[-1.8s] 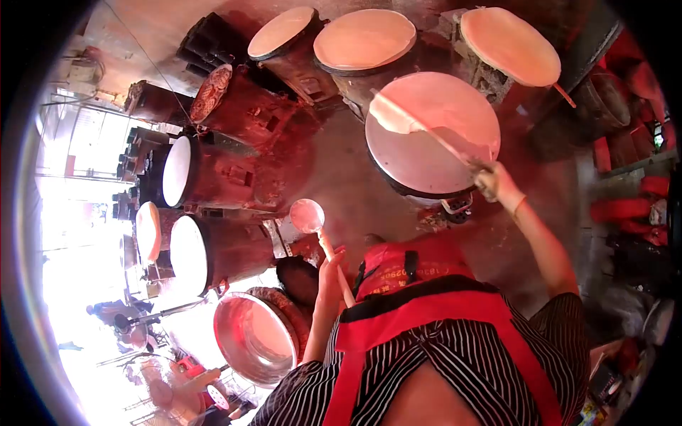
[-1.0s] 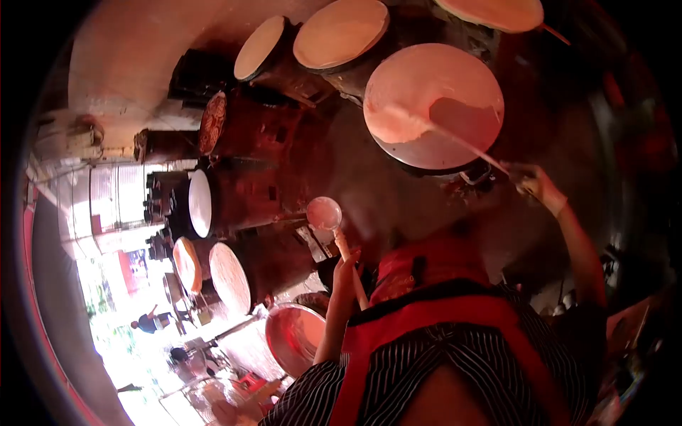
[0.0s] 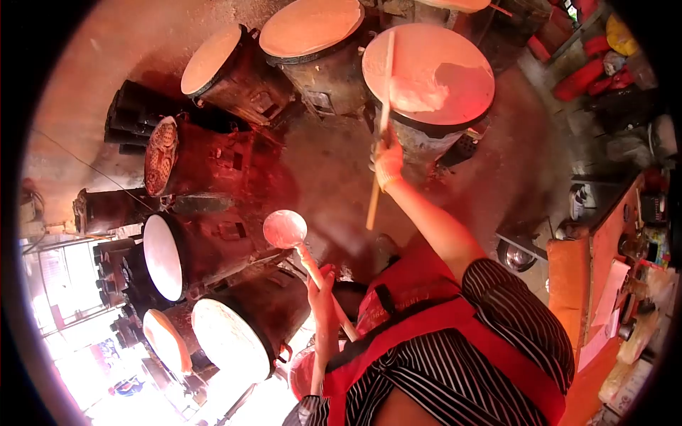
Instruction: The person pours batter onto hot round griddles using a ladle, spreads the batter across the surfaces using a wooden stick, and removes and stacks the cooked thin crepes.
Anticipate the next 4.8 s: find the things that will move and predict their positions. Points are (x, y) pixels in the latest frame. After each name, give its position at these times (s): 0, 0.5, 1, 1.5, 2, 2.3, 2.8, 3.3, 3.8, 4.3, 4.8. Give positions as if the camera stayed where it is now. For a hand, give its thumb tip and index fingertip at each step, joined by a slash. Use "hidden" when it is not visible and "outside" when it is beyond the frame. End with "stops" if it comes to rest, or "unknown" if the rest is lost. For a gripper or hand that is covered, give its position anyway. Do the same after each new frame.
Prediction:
ladle with a pale handle: (302, 251) (303, 181) (391, 210) (425, 189) (418, 166) (424, 160) (434, 102) (379, 130) (269, 188) (203, 118) (201, 70)
long flat wooden stick: (383, 128) (425, 147) (460, 143) (483, 103) (502, 107) (495, 99) (482, 124) (455, 133) (357, 136) (249, 52) (258, 1)
left hand: (329, 277)/(328, 270) (328, 218)/(337, 209) (401, 224)/(403, 222) (434, 206)/(437, 205) (431, 184)/(432, 186) (433, 177)/(435, 181) (445, 116)/(443, 119) (379, 140)/(380, 144) (274, 194)/(275, 198) (203, 125)/(211, 121) (201, 74)/(207, 73)
right hand: (380, 139)/(385, 123) (427, 137)/(422, 129) (474, 155)/(463, 147) (490, 108)/(481, 100) (503, 117)/(499, 109) (495, 103)/(492, 98) (494, 149)/(487, 144) (469, 167)/(467, 150) (390, 165)/(391, 144) (270, 55)/(269, 43) (280, 1)/(287, 2)

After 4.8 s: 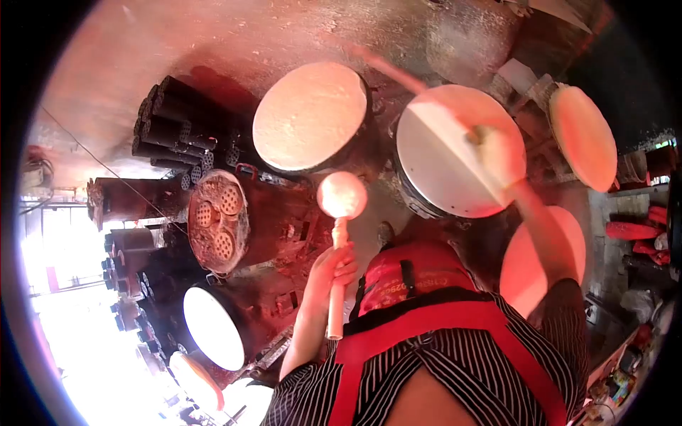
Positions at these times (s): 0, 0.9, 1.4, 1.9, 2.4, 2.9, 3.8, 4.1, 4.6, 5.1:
ladle with a pale handle: (340, 230) (474, 154) (522, 161) (510, 136) (436, 131) (353, 195) (360, 241) (369, 263) (378, 284) (369, 296)
long flat wooden stick: (432, 98) (614, 193) (628, 193) (538, 209) (487, 208) (467, 190) (513, 196) (496, 202) (490, 192) (508, 176)
thin round crepe: (469, 138) (583, 139) stops
left hand: (344, 247)/(351, 245) (462, 169)/(478, 168) (522, 182)/(518, 181) (490, 148)/(493, 142) (431, 157)/(425, 164) (363, 214)/(360, 217) (374, 255)/(376, 249) (386, 271)/(388, 264) (395, 286)/(395, 281) (383, 301)/(384, 292)
right hand: (472, 136)/(475, 135) (609, 187)/(604, 190) (621, 191)/(621, 187) (520, 252)/(536, 236) (467, 231)/(484, 218) (457, 201)/(467, 191) (502, 215)/(503, 201) (505, 226)/(499, 204) (505, 214)/(496, 196) (526, 191)/(517, 181)

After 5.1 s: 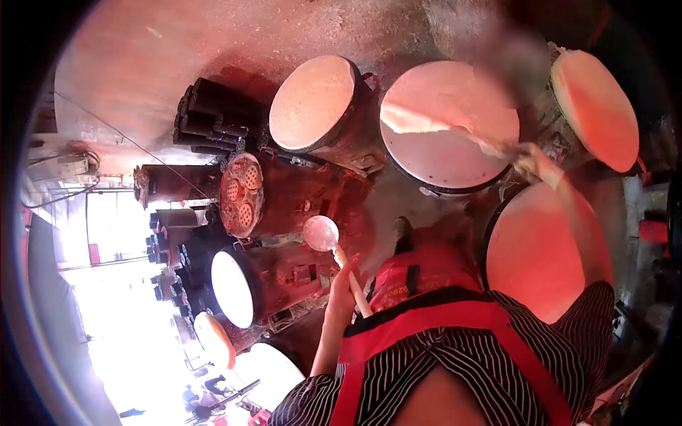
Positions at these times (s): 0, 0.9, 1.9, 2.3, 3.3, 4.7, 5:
ladle with a pale handle: (340, 256) (307, 228) (285, 248) (302, 246) (343, 247) (392, 175) (357, 178)
long flat wooden stick: (490, 144) (452, 222) (398, 198) (431, 218) (473, 205) (420, 219) (431, 216)
left hand: (352, 261)/(357, 254) (310, 243)/(318, 236) (289, 260)/(300, 254) (307, 259)/(315, 252) (348, 260)/(352, 260) (403, 180)/(406, 182) (358, 183)/(363, 189)
right hand: (511, 159)/(503, 150) (435, 258)/(439, 244) (393, 194)/(398, 187) (430, 234)/(439, 221) (473, 196)/(478, 183) (420, 240)/(425, 227) (429, 237)/(436, 225)

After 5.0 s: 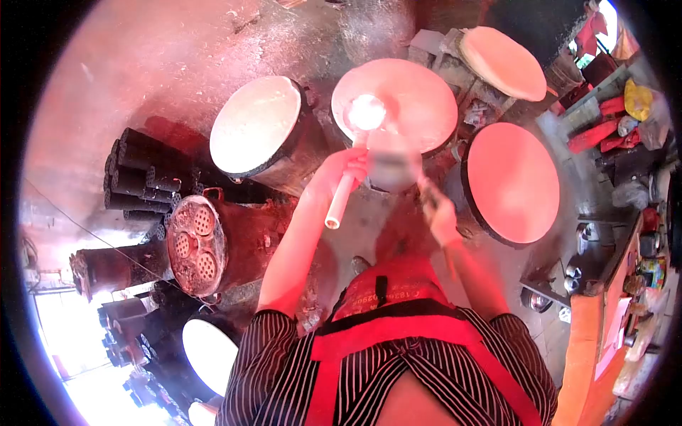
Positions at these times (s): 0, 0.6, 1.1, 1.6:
ladle with a pale handle: (359, 142) (293, 245) (255, 255) (268, 284)
long flat wooden stick: (419, 176) (310, 213) (264, 272) (277, 300)
left hand: (361, 146)/(368, 150) (294, 246)/(304, 256) (263, 259)/(269, 256) (272, 277)/(277, 278)
right hand: (425, 195)/(425, 183) (346, 247)/(338, 223) (325, 97)/(319, 99) (323, 81)/(323, 80)

